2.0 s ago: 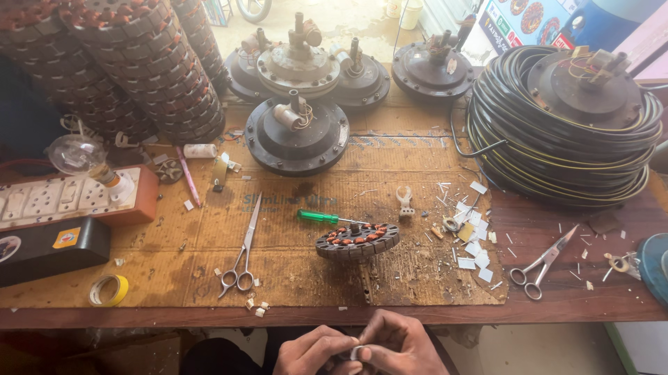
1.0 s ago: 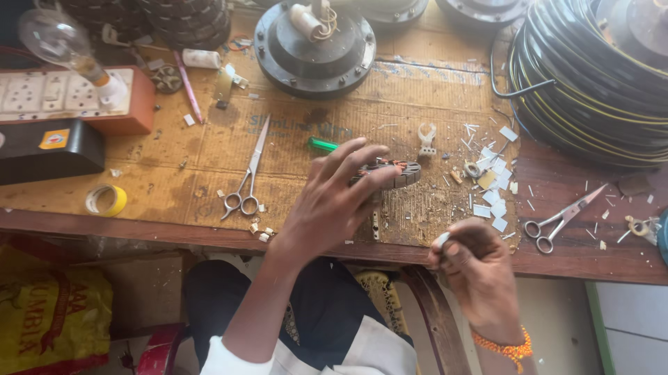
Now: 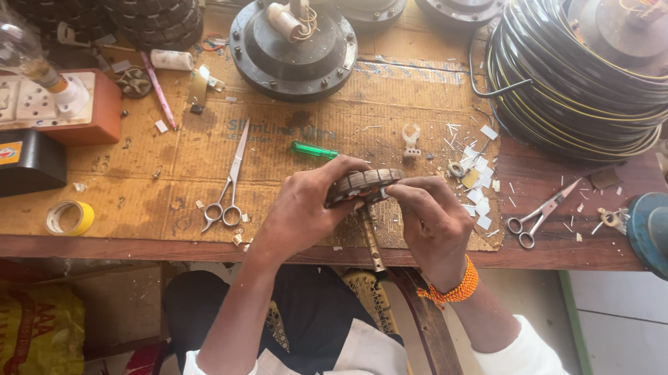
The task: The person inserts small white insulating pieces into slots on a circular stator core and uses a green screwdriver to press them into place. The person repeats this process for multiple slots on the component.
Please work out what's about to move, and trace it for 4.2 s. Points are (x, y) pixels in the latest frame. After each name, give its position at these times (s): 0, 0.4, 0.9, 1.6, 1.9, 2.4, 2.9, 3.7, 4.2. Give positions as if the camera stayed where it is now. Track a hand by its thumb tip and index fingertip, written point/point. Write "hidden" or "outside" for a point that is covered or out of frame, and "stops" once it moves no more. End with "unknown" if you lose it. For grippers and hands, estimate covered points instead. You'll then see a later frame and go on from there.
small white insulating piece: (384, 193) (374, 194) (362, 197) (374, 195) (375, 193) hidden hidden hidden hidden
left hand: (359, 202)/(367, 161) (360, 194)/(372, 170) (357, 203)/(365, 153) (359, 208)/(362, 183) (361, 201)/(355, 191) (357, 201)/(350, 190) (351, 196)/(349, 178) (349, 204)/(352, 182) (344, 208)/(362, 186)
right hand: (402, 194)/(393, 185) (389, 193)/(383, 185) (374, 199)/(376, 192) (389, 206)/(381, 192) (401, 207)/(381, 192) (387, 195)/(372, 184) (378, 202)/(360, 183) (376, 202)/(358, 190) (370, 208)/(394, 191)

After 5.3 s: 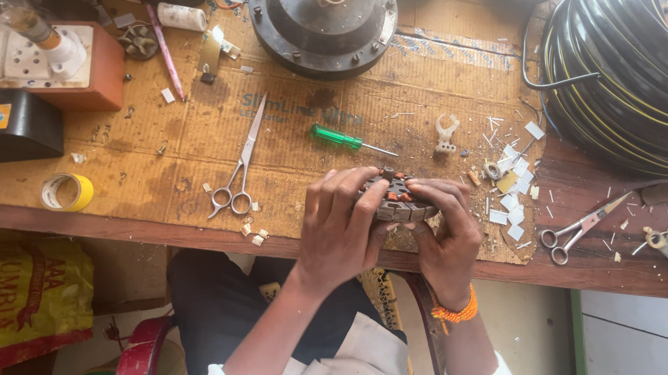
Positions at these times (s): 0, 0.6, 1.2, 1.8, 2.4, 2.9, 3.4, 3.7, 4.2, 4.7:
circular stator core with copper coils and shaft: (391, 198) (390, 194) (390, 198) (390, 194) (382, 191) (370, 194) (365, 195) (371, 196) (365, 199) (371, 194)
green screwdriver: (349, 141) (349, 141) (349, 141) (349, 141) (349, 141) (349, 141) (477, 108) (503, 253) (449, 243) (446, 250)
left hand: (398, 216)/(383, 180) (401, 216)/(386, 191) (397, 221)/(386, 192) (398, 216)/(379, 191) (364, 205)/(385, 181) (356, 217)/(363, 191) (357, 206)/(365, 197) (370, 219)/(383, 198) (373, 230)/(383, 197) (358, 211)/(387, 194)
right hand: (396, 215)/(414, 186) (404, 208)/(415, 193) (410, 211)/(422, 195) (411, 209)/(427, 176) (509, 208)/(509, 183) (376, 129)/(370, 118) (447, 131)/(444, 112) (479, 248)/(517, 232) (427, 239)/(464, 239) (419, 244)/(434, 234)

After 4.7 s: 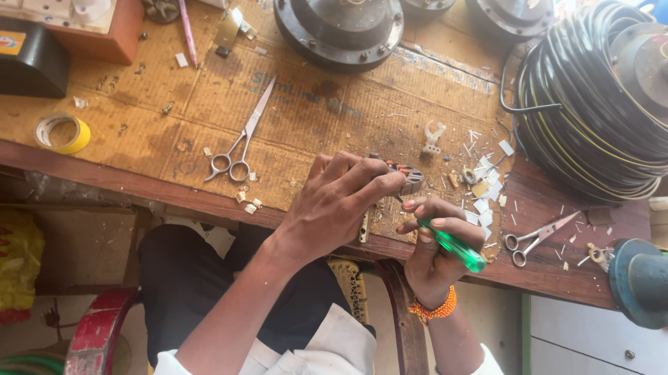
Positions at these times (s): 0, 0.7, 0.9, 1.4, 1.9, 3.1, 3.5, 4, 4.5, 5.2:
circular stator core with copper coils and shaft: (384, 178) (384, 182) (383, 178) (368, 178) (379, 179) (392, 181) (401, 167) (397, 172) stops
green screwdriver: (444, 240) (467, 217) (445, 233) (494, 155) (397, 143) stops
small white insulating piece: hidden hidden hidden hidden hidden hidden hidden (495, 232) (517, 225) (445, 286)
left hand: (369, 194)/(401, 177) (371, 194)/(405, 165) (373, 195)/(402, 167) (368, 191)/(390, 167) (367, 196)/(397, 162) (372, 206)/(389, 175) (385, 214)/(399, 154) (317, 237)/(315, 222) (404, 290)/(408, 277) (439, 288)/(441, 283)
right hand: (425, 226)/(440, 218) (446, 213)/(462, 202) (424, 217)/(436, 214) (453, 159)/(458, 148) (413, 186)/(414, 139) (411, 218)/(398, 169) (448, 194)/(465, 166) (500, 226)/(515, 220) (527, 229)/(520, 221) (534, 261)/(527, 236)

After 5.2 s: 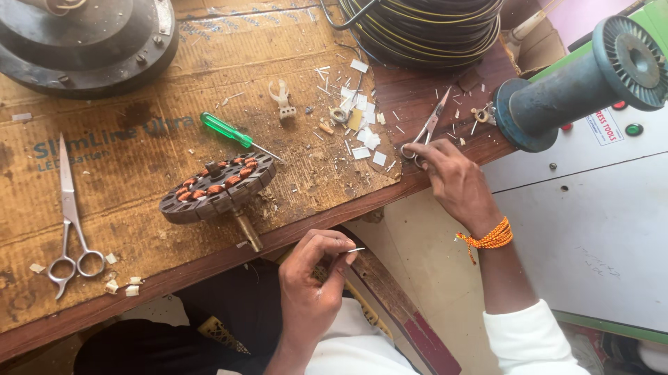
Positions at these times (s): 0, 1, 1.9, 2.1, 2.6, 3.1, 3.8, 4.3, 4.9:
steel scissors with darker blades: (429, 127) (376, 261) (435, 154) (431, 126) (436, 130) stops
small white insulating piece: (355, 250) (348, 225) (334, 231) (338, 243) (324, 261) (302, 264) (303, 258) (296, 260) (289, 264)
left hand: (352, 254)/(349, 250) (345, 220)/(347, 217) (328, 239)/(328, 221) (328, 245)/(331, 239) (319, 262)/(319, 256) (297, 269)/(301, 268) (300, 268)/(290, 255) (311, 268)/(309, 263) (275, 278)/(274, 265)
right hand: (426, 164)/(408, 145) (392, 330)/(364, 286) (440, 185)/(455, 165) (428, 158)/(424, 145) (339, 260)/(333, 249) (305, 266)/(311, 261) (307, 260)/(304, 252) (322, 248)/(317, 237) (297, 260)/(297, 250)

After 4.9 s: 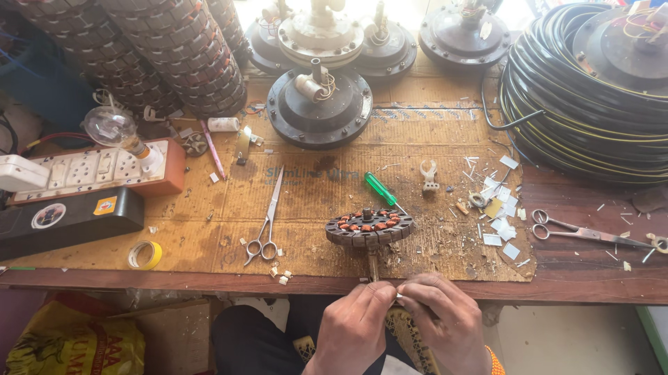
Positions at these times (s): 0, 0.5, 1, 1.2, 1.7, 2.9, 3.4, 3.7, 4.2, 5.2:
small white insulating piece: (399, 297) (396, 316) (374, 308) (372, 305) (379, 306) (391, 328) (478, 290) (430, 251) (393, 223) (384, 228)
left hand: (385, 303)/(388, 290) (392, 316)/(393, 312) (370, 311)/(372, 308) (366, 306)/(364, 301) (371, 315)/(366, 307) (382, 329)/(394, 312) (377, 239)/(389, 210) (382, 238)/(386, 211) (377, 233)/(381, 202) (379, 236)/(381, 216)
right hand: (405, 299)/(408, 289) (404, 336)/(400, 319) (388, 327)/(379, 311) (380, 311)/(383, 295) (384, 309)/(388, 297) (402, 320)/(401, 317) (482, 292)/(479, 282) (435, 248)/(439, 242) (405, 223)/(396, 216) (399, 231)/(393, 223)

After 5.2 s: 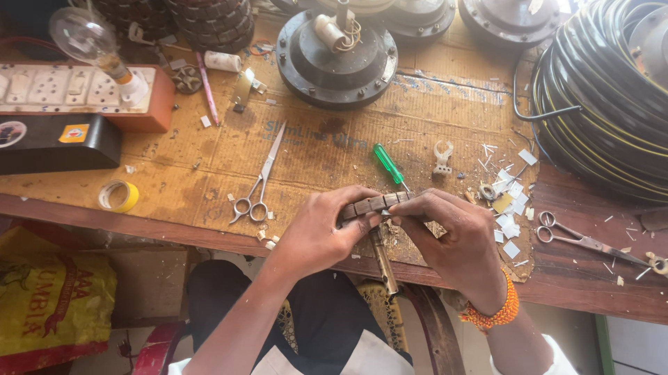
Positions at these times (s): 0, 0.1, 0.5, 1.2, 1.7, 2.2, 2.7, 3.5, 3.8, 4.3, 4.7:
left hand: (378, 220)/(383, 198) (379, 218)/(380, 200) (380, 219)/(373, 198) (382, 218)/(364, 205) (376, 219)/(366, 202) (375, 215)/(371, 199) (370, 219)/(369, 201) (365, 219)/(367, 205) (374, 216)/(370, 205) (371, 217)/(369, 202) (375, 213)/(369, 203)

